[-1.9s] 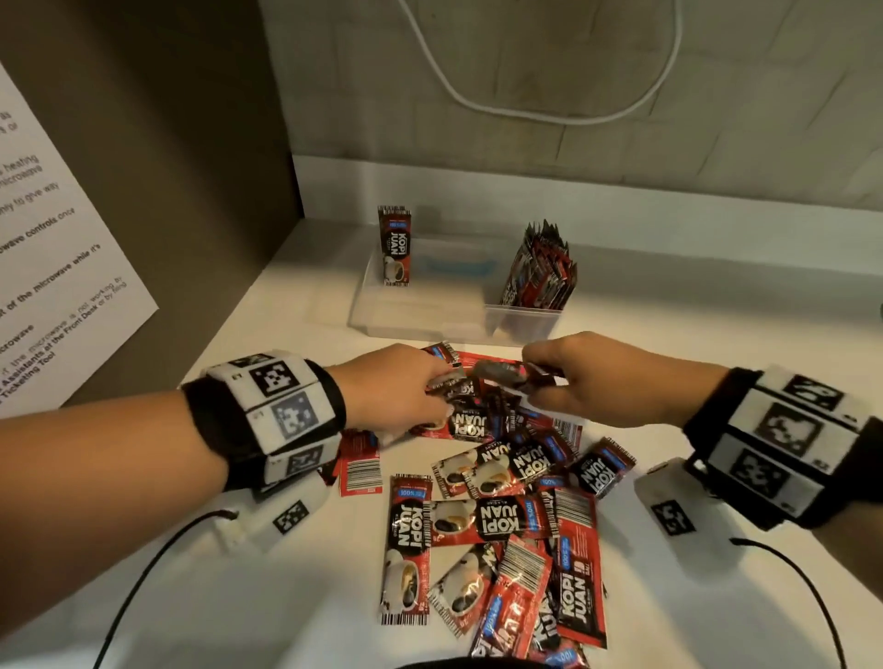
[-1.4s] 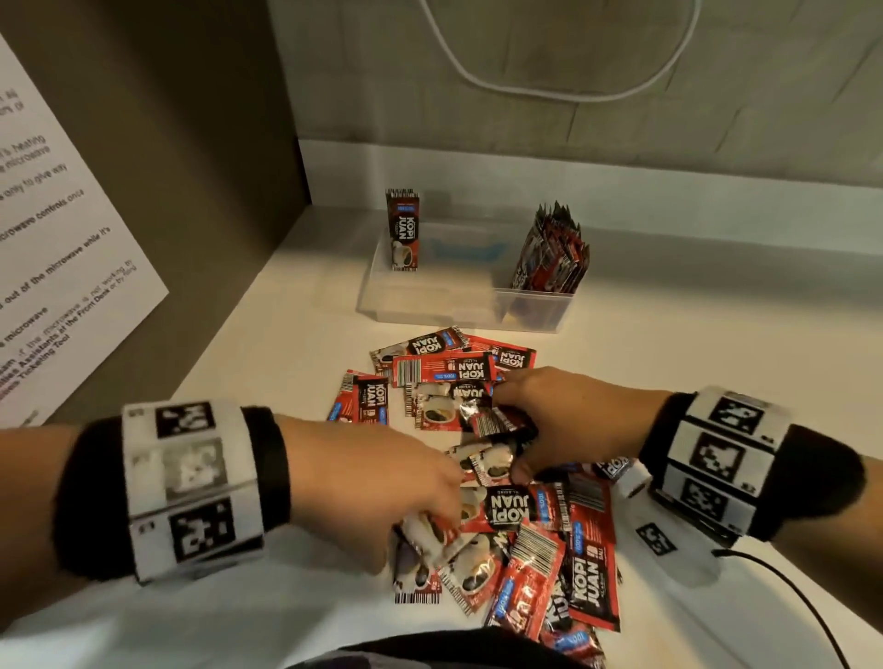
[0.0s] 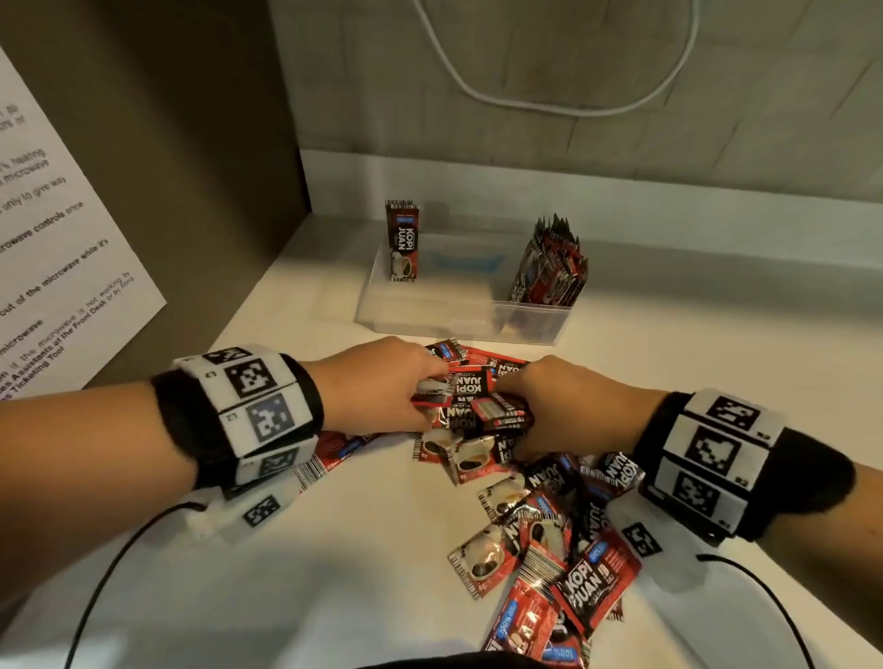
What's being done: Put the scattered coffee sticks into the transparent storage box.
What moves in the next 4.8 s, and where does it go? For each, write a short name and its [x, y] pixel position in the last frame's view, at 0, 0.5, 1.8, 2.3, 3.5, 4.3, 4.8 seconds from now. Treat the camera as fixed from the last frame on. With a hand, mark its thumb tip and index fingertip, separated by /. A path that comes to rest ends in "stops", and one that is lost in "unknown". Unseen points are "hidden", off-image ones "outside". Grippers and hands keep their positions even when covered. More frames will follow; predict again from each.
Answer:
bunch of red coffee sticks: [499, 412] [608, 409] [597, 294] [538, 257] [507, 228] hidden hidden
small bunch of red coffee sticks: [441, 395] [492, 413] [409, 535] [418, 256] hidden hidden hidden
left hand: [442, 425]/[445, 403] [485, 436]/[487, 427] [438, 560]/[434, 434] [461, 263]/[458, 271] [529, 254]/[510, 234] [541, 196]/[551, 268] [537, 194]/[541, 256]
right hand: [502, 452]/[484, 414] [599, 440]/[566, 415] [559, 327]/[544, 286] [493, 217]/[493, 246] [618, 182]/[604, 198] [563, 218]/[559, 244] [554, 214]/[539, 248]

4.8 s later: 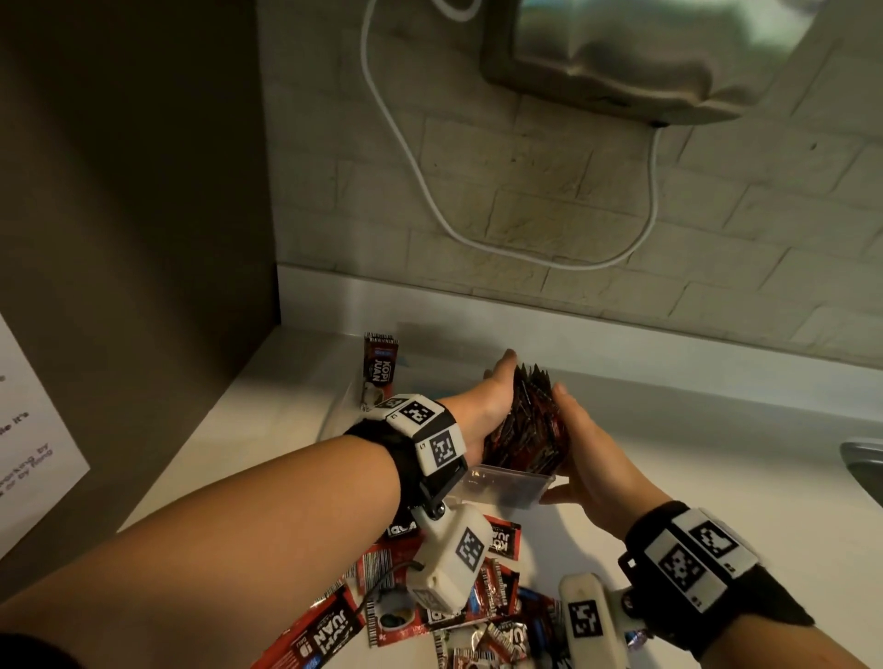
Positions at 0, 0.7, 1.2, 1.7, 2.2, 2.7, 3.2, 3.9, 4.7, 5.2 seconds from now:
small bunch of red coffee sticks: hidden hidden [307, 642] outside outside [275, 631] [271, 626] [411, 624] [411, 549] [406, 542]
left hand: [523, 347]/[522, 397] [502, 344]/[485, 375] [413, 491]/[405, 468] outside/[338, 576] outside/[332, 595] [272, 579]/[291, 560] [275, 636]/[279, 587] outside/[421, 626] [399, 617]/[403, 555] [395, 553]/[387, 549]
right hand: [548, 382]/[524, 397] [570, 381]/[559, 389] [518, 589]/[491, 530] outside/[406, 584] outside [607, 640]/[621, 644] outside outside outside outside

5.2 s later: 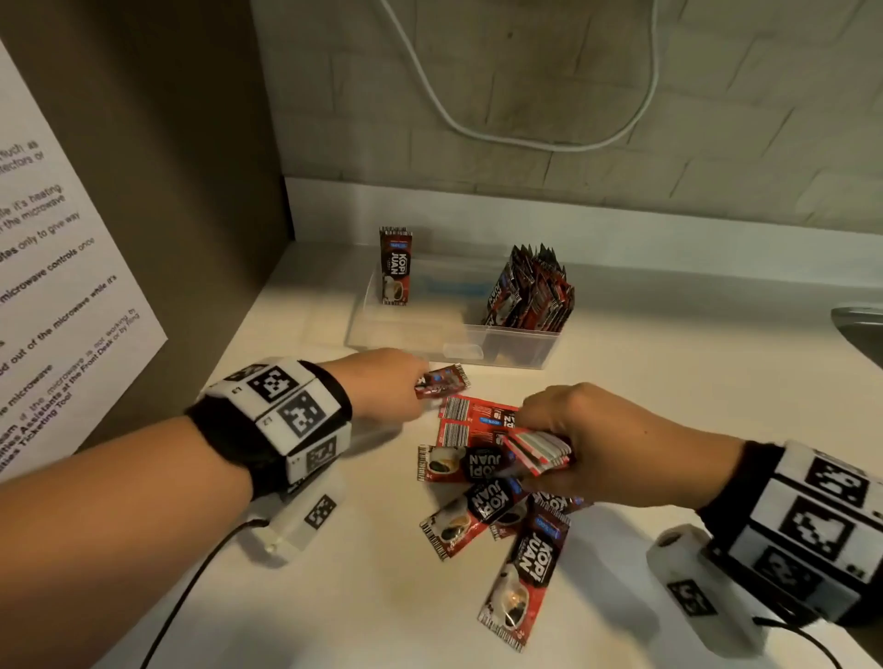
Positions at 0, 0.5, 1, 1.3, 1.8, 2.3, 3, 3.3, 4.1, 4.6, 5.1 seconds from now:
bunch of red coffee sticks: [538, 450] [462, 489] [513, 348] [531, 250] [488, 226] [458, 196] [497, 242] hidden hidden hidden hidden
small bunch of red coffee sticks: [440, 382] [436, 370] [432, 333] [471, 259] [465, 274] hidden hidden hidden hidden hidden hidden
left hand: [431, 398]/[423, 396] [426, 402]/[417, 366] [433, 358]/[435, 353] [498, 253]/[503, 265] [519, 284]/[515, 281] [485, 190]/[474, 194] [546, 248]/[514, 267] [531, 217]/[505, 252] [514, 220]/[498, 283] [492, 215]/[518, 285] [497, 220]/[475, 241]
right hand: [515, 487]/[509, 463] [477, 530]/[437, 477] [481, 392]/[466, 365] [459, 319]/[485, 272] [481, 269]/[463, 222] [593, 202]/[598, 194] [557, 257]/[557, 264] [547, 250]/[552, 259] [547, 245]/[534, 258] [565, 235]/[553, 253] [589, 243]/[591, 255]

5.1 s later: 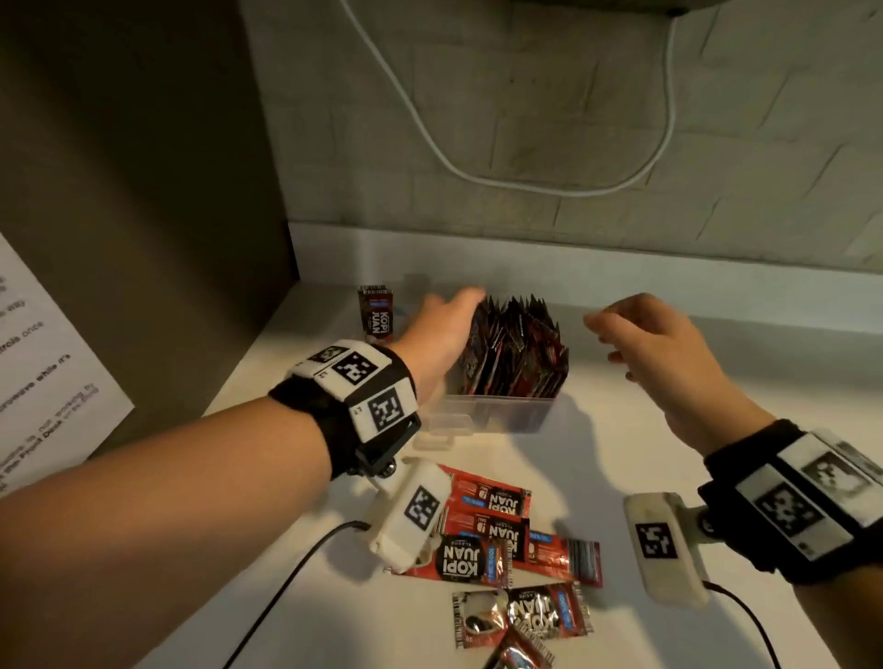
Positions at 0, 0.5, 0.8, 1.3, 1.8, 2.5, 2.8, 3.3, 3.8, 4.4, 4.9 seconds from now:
bunch of red coffee sticks: [455, 557] [449, 553] [436, 537] [509, 528] [529, 599] [524, 538] [562, 581] [549, 415] [442, 360] [399, 301] [459, 329]
small bunch of red coffee sticks: [517, 651] outside [492, 660] [453, 482] [475, 501] [476, 453] [497, 502] [494, 499] [434, 356] hidden hidden
left hand: [485, 281]/[467, 298] outside/[428, 662] outside/[441, 664] [441, 522]/[443, 506] [463, 575]/[465, 513] [459, 482]/[455, 483] [449, 509]/[492, 468] [463, 513]/[464, 496] [493, 382]/[473, 338] [422, 282]/[399, 276] [519, 310]/[459, 331]
right hand: [584, 311]/[591, 320] [468, 562]/[458, 515] [436, 560]/[427, 510] [511, 588]/[495, 549] [534, 651]/[534, 635] [522, 590]/[513, 534] [546, 620]/[529, 586] [508, 466]/[521, 464] [432, 439]/[434, 381] [602, 334]/[616, 319] [582, 357]/[588, 350]

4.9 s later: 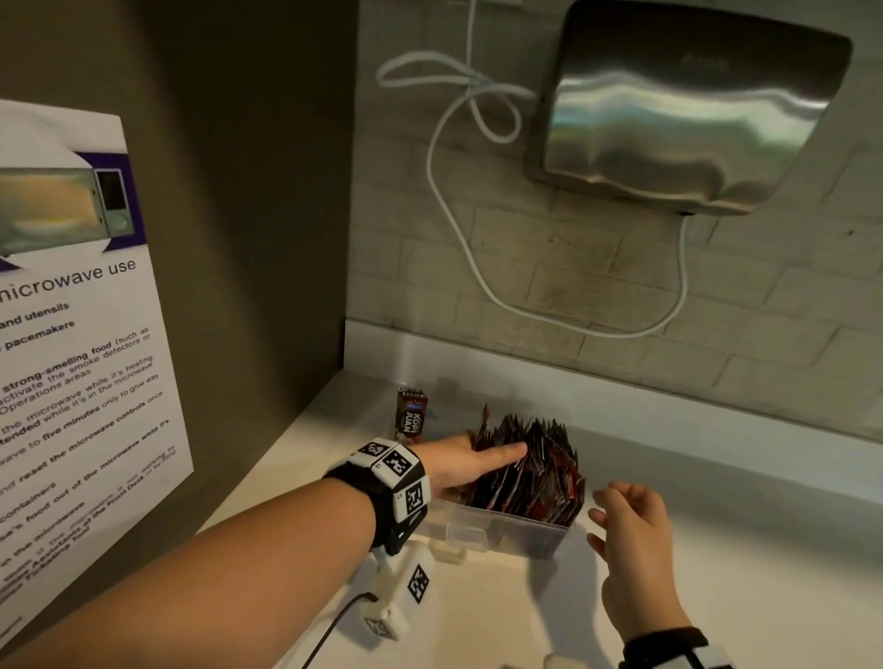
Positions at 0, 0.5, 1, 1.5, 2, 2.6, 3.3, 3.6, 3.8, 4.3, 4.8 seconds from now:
transparent storage box: [472, 508] [472, 508] [472, 508] [472, 508] [472, 508] [472, 508] [472, 508] [475, 507] [476, 524] [472, 576] [476, 612]
large bundle of red and black coffee sticks: [530, 475] [530, 475] [530, 475] [530, 475] [530, 475] [530, 475] [530, 475] [529, 469] [528, 481] [523, 505] [516, 515]
Kopi Juan coffee stick pack: [410, 414] [410, 414] [410, 414] [410, 414] [410, 414] [436, 448] [471, 493] hidden hidden hidden hidden
left hand: [542, 437]/[483, 442] [513, 399]/[497, 445] [504, 456]/[504, 473] [507, 406]/[484, 427] [497, 410]/[492, 447] [436, 396]/[434, 407] [520, 424]/[488, 407] [538, 484]/[506, 433] [547, 442]/[536, 475] [499, 447]/[530, 469] [499, 480]/[549, 511]
right hand: [598, 489]/[604, 483] [587, 488]/[591, 488] [571, 482]/[577, 489] [570, 482]/[574, 489] [571, 483]/[571, 492] [581, 482]/[572, 489] [574, 480]/[566, 488] [563, 470]/[553, 464] [561, 480]/[552, 467] [519, 529]/[543, 483] [499, 562]/[509, 538]

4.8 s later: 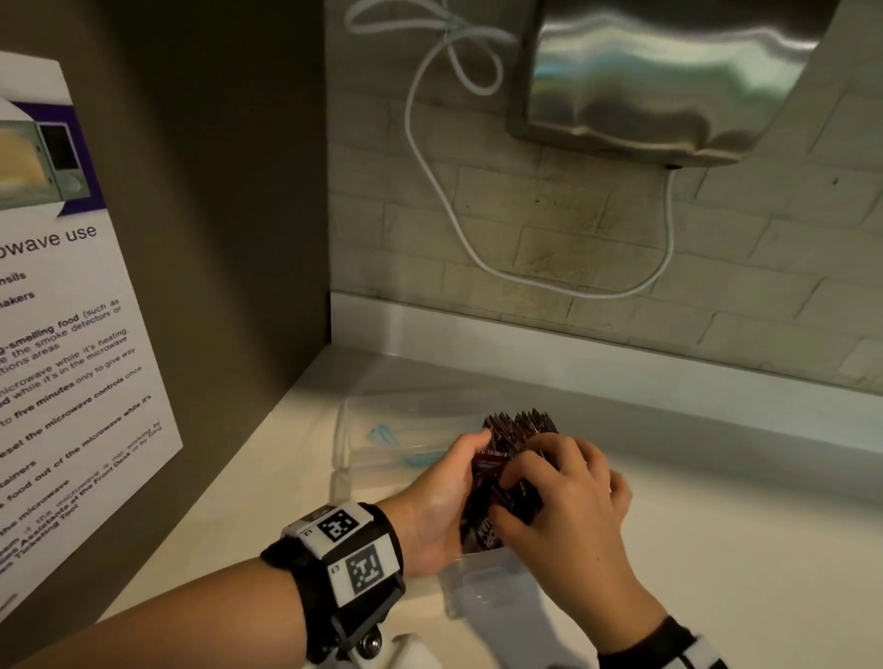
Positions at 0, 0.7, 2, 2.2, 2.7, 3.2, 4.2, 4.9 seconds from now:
large bundle of red and black coffee sticks: [508, 472] [538, 483] [527, 486] [512, 482] [509, 477] stops
left hand: [491, 440]/[540, 467] [559, 570]/[482, 436] [488, 534]/[502, 492] [510, 531]/[512, 493] [496, 507]/[489, 477] [497, 509]/[501, 453] [489, 510]/[504, 475] [461, 489]/[468, 465]
right hand: [492, 517]/[501, 494] [593, 460]/[583, 421] [520, 489]/[546, 437] [485, 534]/[496, 439] [484, 513]/[489, 455] [499, 509]/[497, 455] [499, 511]/[512, 481] [503, 503]/[512, 480]

